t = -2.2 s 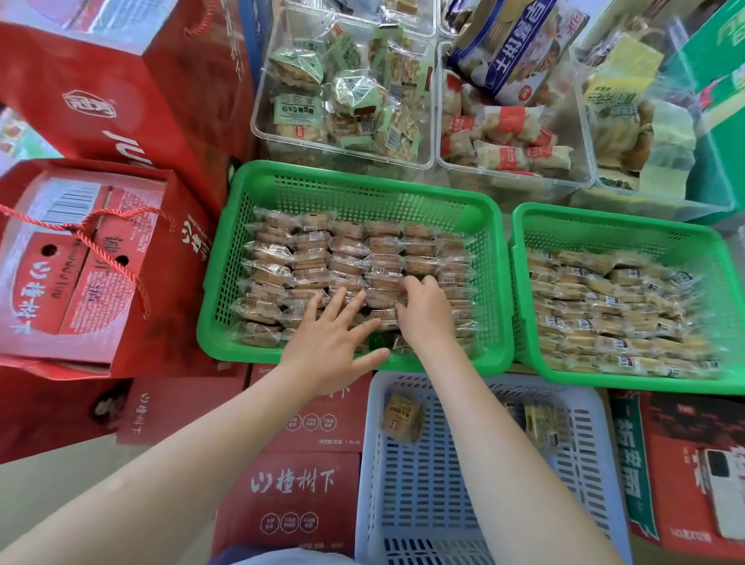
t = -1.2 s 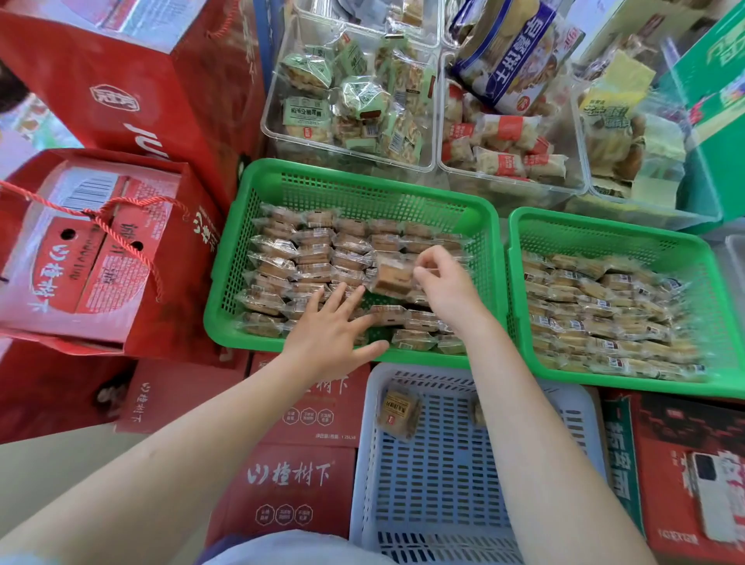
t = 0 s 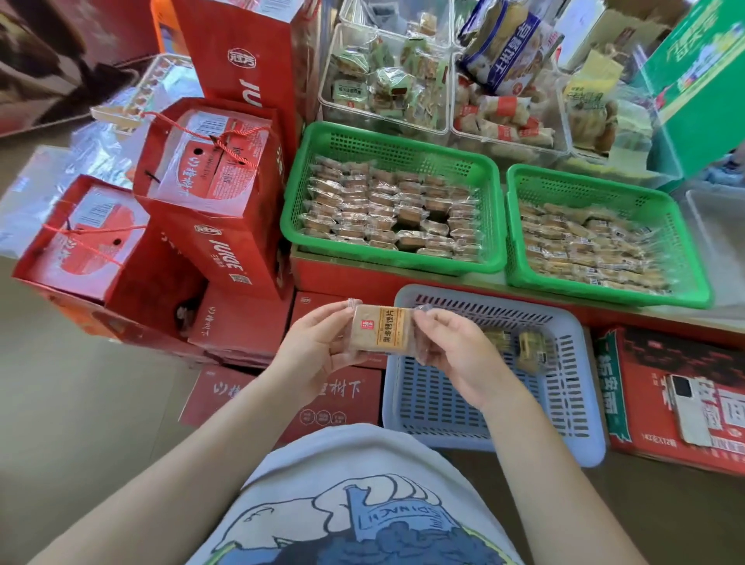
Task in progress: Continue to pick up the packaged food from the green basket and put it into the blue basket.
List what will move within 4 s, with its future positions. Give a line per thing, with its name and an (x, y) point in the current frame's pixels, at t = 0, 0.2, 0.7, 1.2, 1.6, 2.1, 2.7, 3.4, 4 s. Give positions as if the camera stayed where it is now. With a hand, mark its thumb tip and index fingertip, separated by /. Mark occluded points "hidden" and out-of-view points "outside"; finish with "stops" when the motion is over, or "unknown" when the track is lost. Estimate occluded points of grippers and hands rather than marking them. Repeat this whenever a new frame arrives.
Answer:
clear-wrapped brown biscuit packet: (381, 328) (377, 336) (378, 351) (377, 350) (372, 341) (370, 327) (383, 311) (423, 241) (414, 211)
left hand: (356, 310)/(366, 307) (343, 315)/(344, 322) (359, 320)/(357, 330) (352, 320)/(368, 300) (333, 327)/(341, 329) (326, 315)/(329, 323) (335, 306)/(338, 309) (385, 236)/(387, 232) (412, 244)/(401, 229)
right hand: (416, 312)/(403, 332) (414, 323)/(411, 342) (347, 383)/(366, 332) (366, 354)/(359, 332) (408, 313)/(376, 317) (414, 303)/(403, 308) (427, 290)/(416, 296) (429, 251)/(440, 241) (436, 221)/(425, 207)

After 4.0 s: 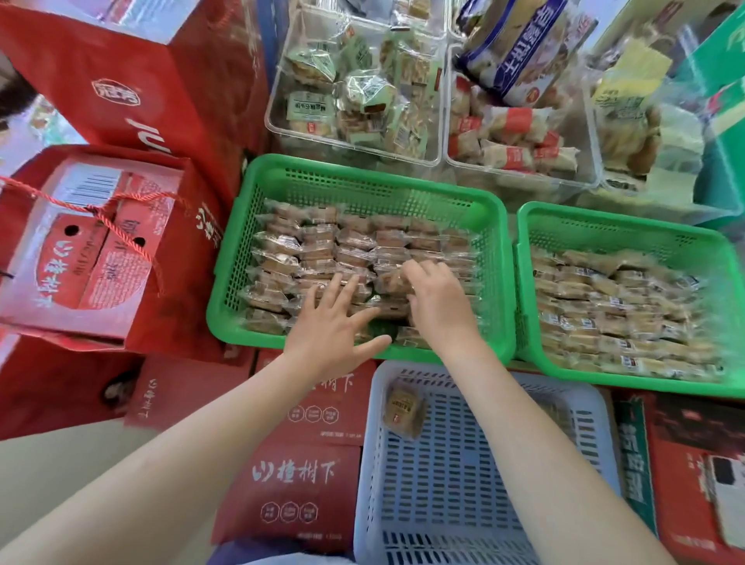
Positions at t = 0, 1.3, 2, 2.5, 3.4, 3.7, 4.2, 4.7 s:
clear-wrapped brown biscuit packet: (388, 269) (388, 269) (392, 264) (420, 310) (343, 548) outside outside outside
left hand: (389, 335)/(378, 301) (390, 334)/(385, 308) (391, 333)/(387, 307) (350, 295)/(364, 276) (314, 519)/(313, 479) outside/(278, 532) outside outside
right hand: (423, 296)/(408, 279) (401, 276)/(404, 279) (426, 270)/(413, 264) (465, 284)/(465, 291) (405, 534)/(404, 522) outside/(401, 557) outside outside

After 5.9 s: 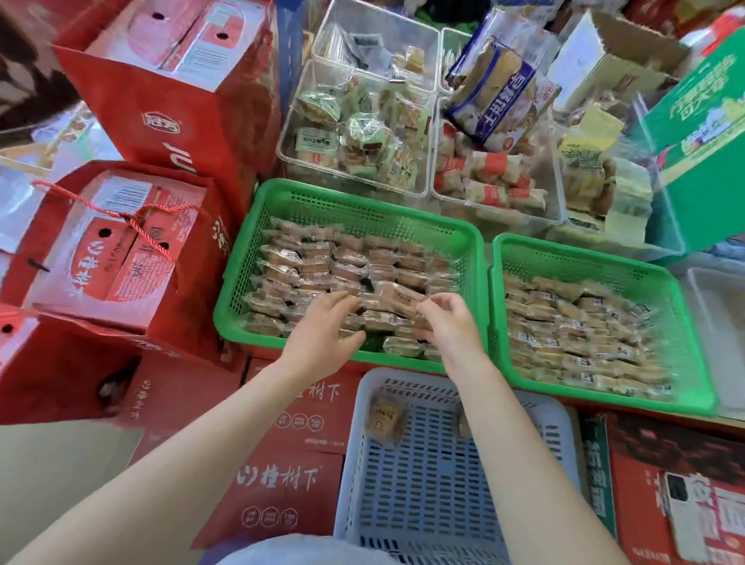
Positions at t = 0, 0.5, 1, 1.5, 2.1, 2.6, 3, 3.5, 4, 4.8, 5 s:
clear-wrapped brown biscuit packet: (400, 299) (382, 287) (379, 293) stops
clear-wrapped brown biscuit packet: (383, 273) (383, 273) (383, 273) (376, 270) (394, 252) (383, 343) (369, 429) (379, 477) (348, 435) (374, 432) (361, 452)
left hand: (365, 329)/(360, 293) (383, 337)/(378, 311) (385, 333)/(371, 323) (383, 333)/(371, 318) (381, 332)/(376, 311) (389, 317)/(389, 305) (381, 416)/(375, 393) (368, 478)/(362, 441) (331, 468)/(345, 411) (354, 456)/(355, 407) (390, 431)/(388, 406)
right hand: (412, 305)/(417, 304) (377, 277)/(392, 270) (393, 271)/(391, 264) (397, 270)/(389, 264) (419, 240)/(416, 246) (408, 314)/(407, 315) (394, 378)/(389, 384) (391, 424)/(393, 439) (398, 435)/(390, 432) (407, 407)/(405, 418) (385, 398)/(377, 407)

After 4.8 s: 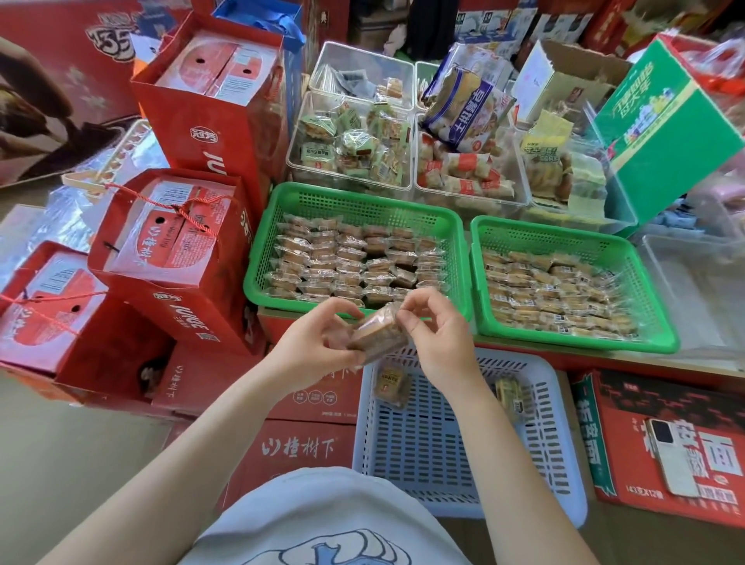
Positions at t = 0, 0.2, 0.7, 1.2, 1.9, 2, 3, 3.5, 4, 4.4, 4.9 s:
clear-wrapped brown biscuit packet: (377, 334) (368, 349) (374, 307) (396, 236) (381, 243) (379, 246) (376, 247) (376, 247) (376, 247) hidden hidden
clear-wrapped brown biscuit packet: (376, 242) (376, 242) (376, 242) (376, 242) (376, 242) (376, 242) (376, 242) (376, 243) (384, 218) (378, 261) (375, 295)
left hand: (364, 355)/(362, 316) (389, 327)/(386, 314) (373, 273)/(376, 286) (364, 250)/(360, 238) (372, 281)/(369, 262) (372, 280)/(370, 262) (378, 273)/(380, 253) (378, 271)/(379, 252) (380, 256)/(364, 235) (386, 280)/(371, 272) (365, 288)/(357, 283)
right hand: (400, 312)/(398, 315) (384, 308)/(378, 312) (389, 283)/(390, 289) (395, 238)/(405, 227) (397, 250)/(387, 236) (395, 250)/(384, 241) (380, 241)/(392, 241) (378, 242)/(387, 246) (394, 216)/(398, 224) (388, 252)/(390, 247) (402, 279)/(393, 280)

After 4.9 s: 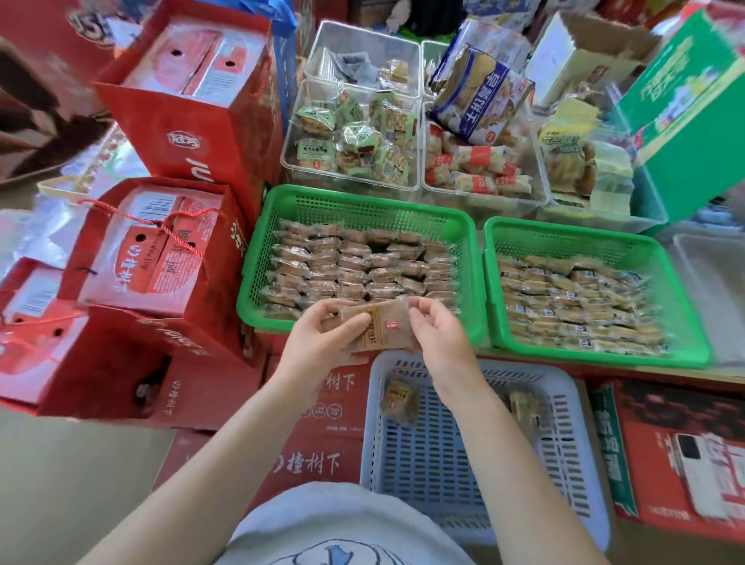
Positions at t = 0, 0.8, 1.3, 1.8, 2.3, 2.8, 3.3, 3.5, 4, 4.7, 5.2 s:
clear-wrapped brown biscuit packet: (381, 325) (404, 382) (424, 380) (406, 332) (398, 264) (389, 247) (389, 231) (387, 238) (381, 238) hidden hidden
clear-wrapped brown biscuit packet: (380, 237) (380, 237) (380, 237) (380, 237) (380, 237) (380, 237) (380, 237) (380, 237) (380, 237) (379, 237) (387, 214)
left hand: (369, 318)/(360, 310) (364, 362)/(371, 360) (383, 376)/(381, 374) (385, 304)/(386, 326) (404, 265)/(387, 258) (377, 247)/(364, 244) (380, 269)/(371, 245) (379, 272)/(371, 245) (383, 258)/(379, 234) (387, 257)/(384, 239) (388, 229)/(363, 188)
right hand: (411, 305)/(401, 306) (442, 337)/(430, 349) (450, 344)/(443, 354) (427, 293)/(422, 300) (422, 242)/(410, 260) (392, 245)/(401, 243) (398, 243)/(397, 228) (399, 251)/(393, 239) (389, 226)/(390, 230) (384, 231)/(389, 236) (400, 203)/(400, 208)

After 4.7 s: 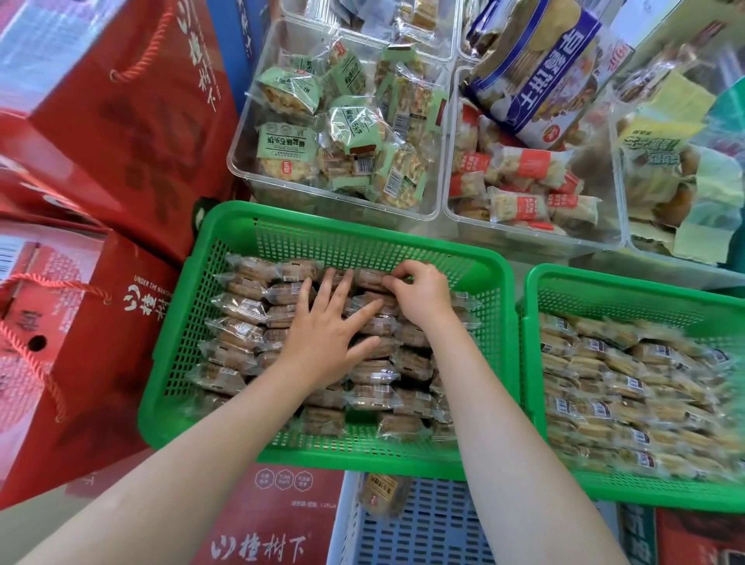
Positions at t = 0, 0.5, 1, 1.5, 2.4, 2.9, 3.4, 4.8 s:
clear-wrapped brown biscuit packet: (374, 281) (383, 287) (348, 514) outside outside outside (352, 521) (367, 300)
left hand: (381, 333)/(381, 290) (382, 319)/(346, 242) (360, 513)/(356, 456) outside outside outside (359, 469)/(367, 468) (340, 384)/(330, 314)
right hand: (382, 275)/(389, 280) (406, 275)/(405, 281) (380, 476)/(386, 472) outside outside outside (350, 487)/(361, 459) (373, 331)/(372, 318)

